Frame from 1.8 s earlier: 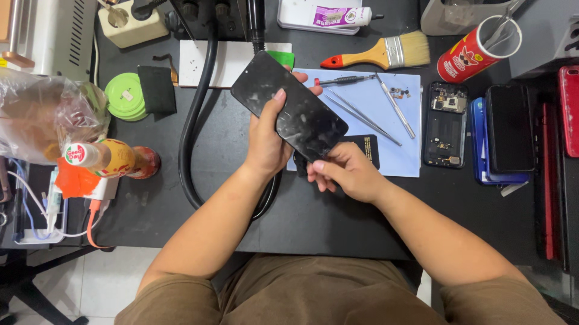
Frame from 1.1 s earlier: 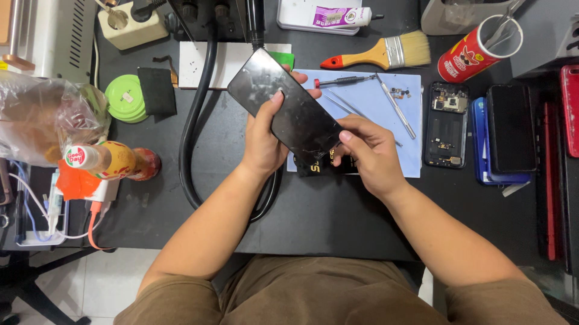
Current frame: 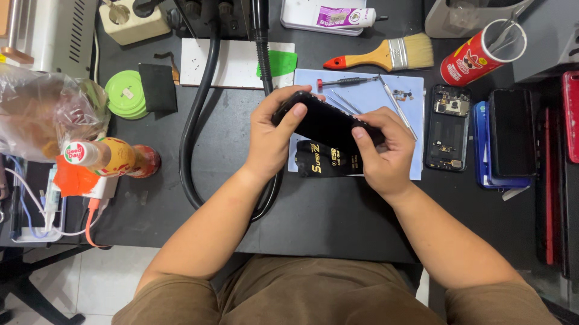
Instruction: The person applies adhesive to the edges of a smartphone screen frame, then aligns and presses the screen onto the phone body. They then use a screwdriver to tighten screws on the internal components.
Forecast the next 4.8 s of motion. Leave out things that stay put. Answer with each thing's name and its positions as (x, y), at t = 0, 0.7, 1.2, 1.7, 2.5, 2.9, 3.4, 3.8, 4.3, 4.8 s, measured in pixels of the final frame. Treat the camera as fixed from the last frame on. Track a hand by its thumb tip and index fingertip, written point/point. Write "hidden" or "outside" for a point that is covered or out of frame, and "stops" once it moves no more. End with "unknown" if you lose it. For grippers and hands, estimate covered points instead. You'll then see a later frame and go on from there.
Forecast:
opened smartphone with black screen: (327, 123) (332, 125) (340, 135) (346, 148) (339, 155) stops
left hand: (304, 108)/(309, 90) (303, 107)/(306, 96) (280, 97)/(290, 82) (338, 177)/(339, 122) (325, 176)/(348, 135) (323, 175)/(347, 136) (327, 175)/(343, 136) (325, 181)/(338, 141) (329, 181)/(340, 141) (340, 169)/(337, 136)
right hand: (357, 129)/(358, 121) (360, 129)/(360, 119) (365, 142)/(363, 137) (368, 156)/(365, 153) (364, 177)/(361, 146) (363, 176)/(362, 143) (364, 175)/(362, 141) (357, 181)/(357, 141) (387, 135)/(393, 127) (385, 133)/(388, 125)

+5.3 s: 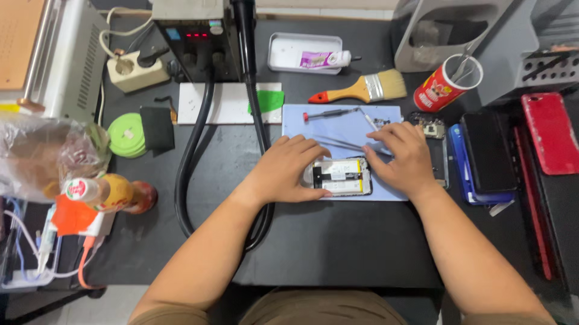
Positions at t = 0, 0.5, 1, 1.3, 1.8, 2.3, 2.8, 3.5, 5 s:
small circuit board: (429, 169) (429, 169) (429, 169) (429, 169) (429, 169) (429, 169) (429, 169) hidden (366, 170)
left hand: (327, 195)/(326, 157) (325, 179)/(320, 157) (322, 176)/(317, 158) (324, 179)/(317, 162) (321, 208)/(330, 163) stops
right hand: (366, 148)/(370, 138) (379, 138)/(384, 133) (351, 133)/(349, 115) (335, 123)/(332, 115) (415, 126)/(424, 122) (441, 115)/(448, 133) (464, 115)/(474, 142) (420, 156)/(420, 137) (372, 177)/(374, 171)

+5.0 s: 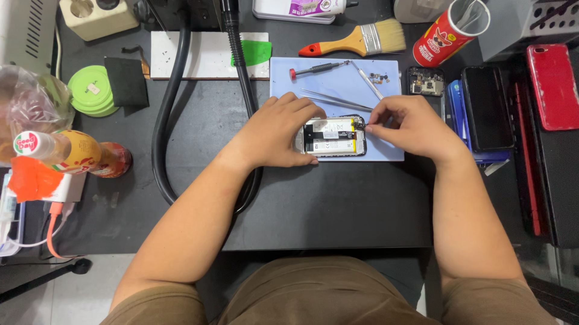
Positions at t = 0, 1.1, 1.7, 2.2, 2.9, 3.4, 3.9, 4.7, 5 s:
small black speaker cover: (427, 142) (427, 142) (427, 142) (427, 142) (427, 142) (425, 146) (393, 109) (360, 114) (375, 109)
left hand: (312, 164)/(321, 119) (312, 164)/(321, 119) (311, 165)/(320, 121) (310, 165)/(320, 124) (311, 163)/(320, 122) (311, 165)/(320, 124) (316, 162)/(323, 120) (314, 169)/(322, 134) (312, 166)/(319, 134)
right hand: (368, 131)/(369, 125) (366, 137)/(362, 119) (366, 137)/(360, 119) (366, 140)/(360, 130) (439, 107)/(448, 97) (423, 150)/(427, 128) (385, 116)/(392, 109) (362, 123)/(360, 102) (382, 121)/(383, 101)

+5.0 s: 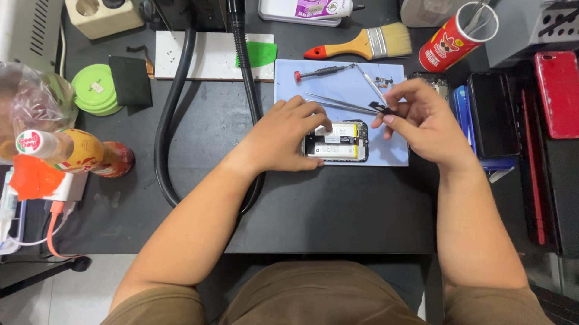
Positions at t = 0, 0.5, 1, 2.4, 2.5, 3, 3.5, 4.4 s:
small black speaker cover: (382, 109) (369, 133) (365, 142) stops
right hand: (389, 122)/(390, 101) (371, 144)/(360, 121) (368, 151)/(357, 128) (363, 156)/(364, 123) (363, 157)/(362, 129) (365, 156)/(364, 127) (365, 159)/(369, 132) (368, 118)/(372, 101)

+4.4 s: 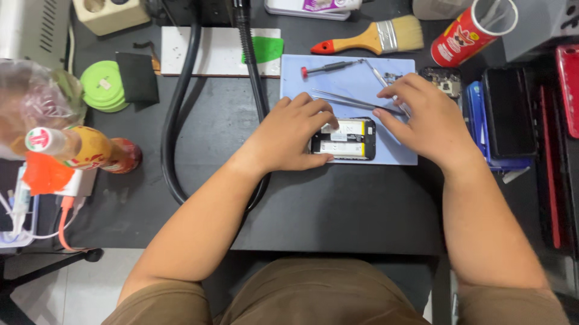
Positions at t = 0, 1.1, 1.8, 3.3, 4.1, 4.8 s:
precision screwdriver with red cap: (330, 67) (381, 74) (368, 92) (377, 93) stops
left hand: (327, 161)/(330, 129) (330, 126)/(321, 107) (328, 120)/(322, 113) (326, 114)/(323, 107) stops
right hand: (376, 115)/(381, 97) (370, 86)/(418, 44) (355, 107)/(397, 66) (363, 105)/(410, 77) (361, 105)/(406, 82) (361, 107)/(405, 77)

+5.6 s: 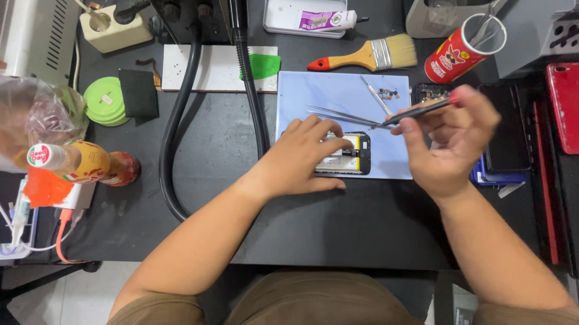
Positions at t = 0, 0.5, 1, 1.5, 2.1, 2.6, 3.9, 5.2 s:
precision screwdriver with red cap: (418, 111) (389, 125) (386, 128) (381, 127) (381, 129) (380, 130) (386, 125) (409, 125)
left hand: (340, 188)/(348, 147) (351, 198)/(359, 146) (353, 196)/(359, 146) (352, 200)/(364, 157) (354, 200)/(363, 151) (353, 196)/(363, 153) (350, 182)/(355, 165) (345, 146)/(341, 140)
right hand: (404, 123)/(457, 96) (382, 133)/(411, 109) (381, 135)/(404, 111) (381, 133)/(397, 110) (377, 136)/(400, 117) (378, 137)/(401, 119) (376, 137)/(403, 110) (390, 135)/(440, 116)

